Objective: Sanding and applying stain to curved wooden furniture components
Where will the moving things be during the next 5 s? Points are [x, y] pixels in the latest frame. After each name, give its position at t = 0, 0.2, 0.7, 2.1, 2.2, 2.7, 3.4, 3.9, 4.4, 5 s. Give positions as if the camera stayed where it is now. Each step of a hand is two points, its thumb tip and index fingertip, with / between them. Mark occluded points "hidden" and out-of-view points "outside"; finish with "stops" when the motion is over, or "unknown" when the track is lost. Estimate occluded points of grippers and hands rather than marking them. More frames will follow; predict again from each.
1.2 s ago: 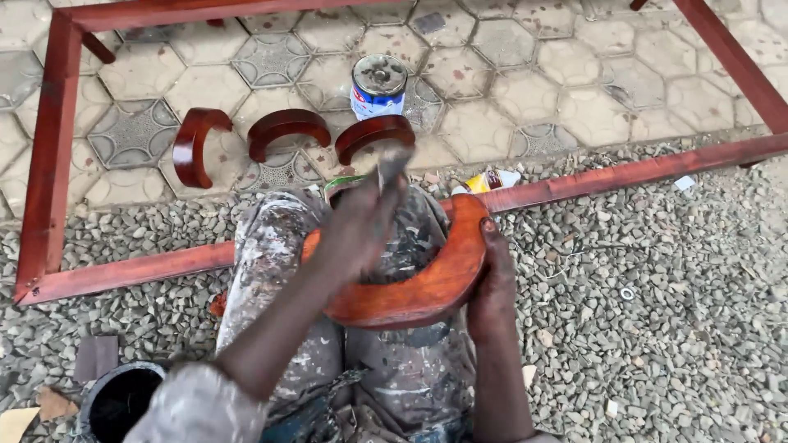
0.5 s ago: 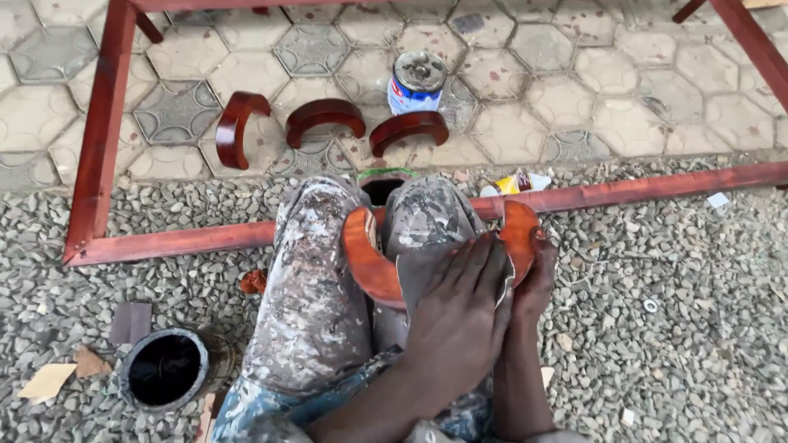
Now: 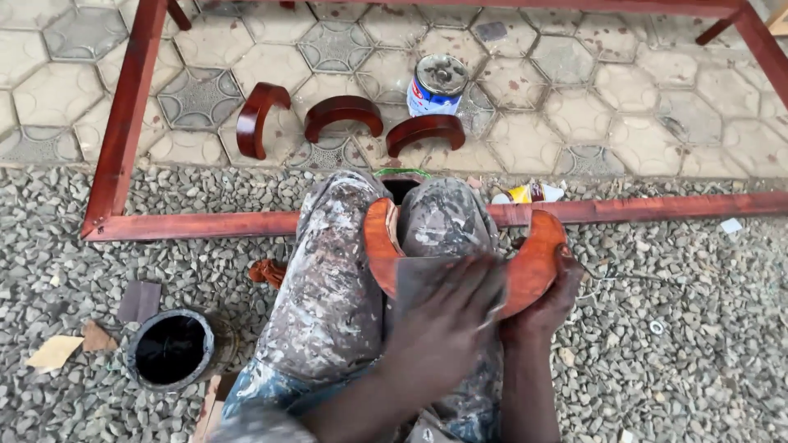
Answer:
curved red-stained wooden piece: [465, 293] [467, 293] [481, 301] [362, 278] [359, 277] [364, 264] [365, 242] [379, 266] [443, 278] [415, 280]
gray sandpaper sheet: [446, 285] [334, 254] [386, 250] [300, 220] [309, 284] [349, 273] [356, 244] [319, 197] [418, 177] [425, 208]
left hand: [481, 319]/[483, 274] [374, 276]/[383, 243] [419, 271]/[431, 255] [338, 228]/[337, 197] [347, 291]/[344, 245] [389, 295]/[393, 242] [393, 264]/[400, 231] [331, 191]/[323, 209] [427, 199]/[435, 175] [460, 231]/[466, 202]
right hand: [565, 258]/[552, 244] [569, 243]/[548, 239] [549, 281]/[543, 246] [376, 235]/[372, 246] [375, 236]/[362, 261] [397, 279]/[403, 265] [402, 256]/[399, 258] [368, 263]/[387, 259] [476, 225]/[464, 214] [456, 223]/[431, 228]

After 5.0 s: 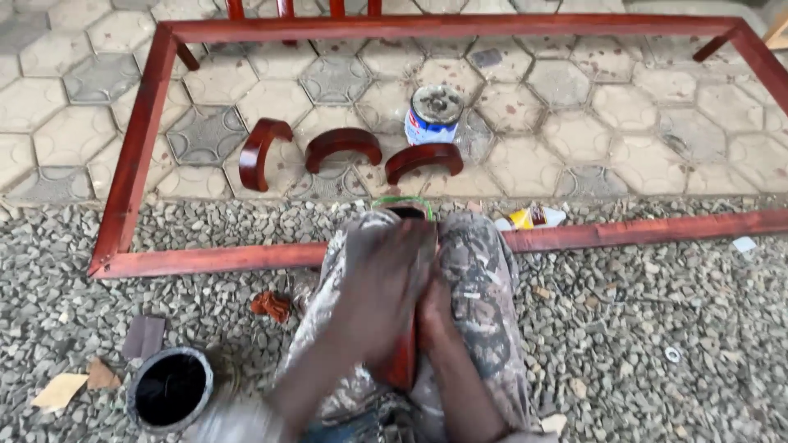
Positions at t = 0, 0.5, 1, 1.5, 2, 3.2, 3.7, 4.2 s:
curved red-stained wooden piece: [401, 314] [394, 306] [379, 308] [440, 273] [433, 281] [437, 293] [434, 282] [434, 283]
gray sandpaper sheet: [394, 250] [407, 231] [378, 240] [335, 268] [421, 340] [367, 199] [291, 204] [286, 214]
left hand: [429, 272]/[435, 240] [436, 251]/[437, 230] [408, 249]/[402, 234] [334, 278]/[365, 278] [449, 410]/[482, 353] [403, 242]/[413, 202] [303, 217]/[303, 186] [294, 217]/[309, 225]
right hand: [437, 254]/[415, 259] [442, 247]/[408, 244] [442, 248]/[382, 243] [468, 288]/[423, 248] [482, 259]/[448, 236] [460, 254]/[440, 259] [458, 257]/[436, 254] [466, 273]/[459, 248]

